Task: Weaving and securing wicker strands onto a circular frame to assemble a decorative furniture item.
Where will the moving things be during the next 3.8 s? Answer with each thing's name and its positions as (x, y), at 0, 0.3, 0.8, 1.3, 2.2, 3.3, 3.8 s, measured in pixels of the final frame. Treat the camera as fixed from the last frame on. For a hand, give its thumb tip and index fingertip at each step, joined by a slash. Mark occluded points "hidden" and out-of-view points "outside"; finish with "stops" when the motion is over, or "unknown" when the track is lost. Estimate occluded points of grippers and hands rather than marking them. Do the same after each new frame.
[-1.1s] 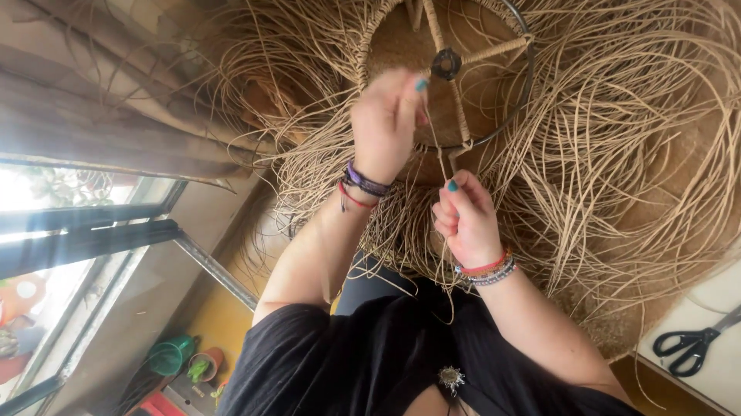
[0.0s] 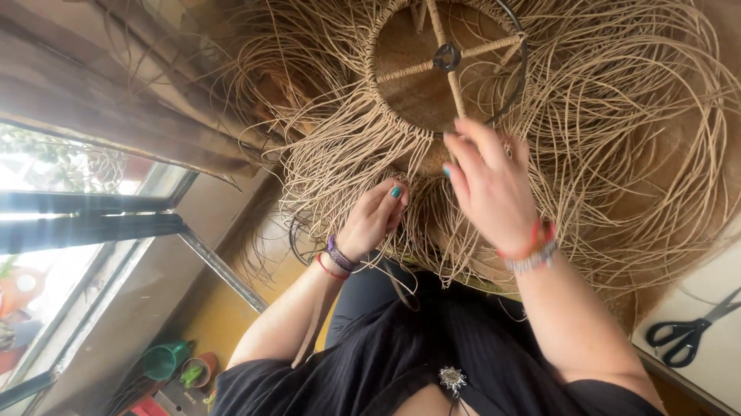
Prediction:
wicker strand: hidden hidden hidden (560, 225) (548, 278) (651, 183) (670, 205)
left hand: (395, 188)/(404, 205) (356, 204)/(384, 193) (389, 224)/(403, 219) (604, 161)/(585, 162) (504, 180)/(512, 204) (646, 184)/(665, 184) (612, 131)/(635, 148)
right hand: (445, 166)/(442, 154) (432, 141)/(426, 122) (540, 225)/(540, 210) (609, 233)/(615, 226) (666, 254)/(629, 260) (646, 226)/(624, 235) (690, 287)/(658, 297)

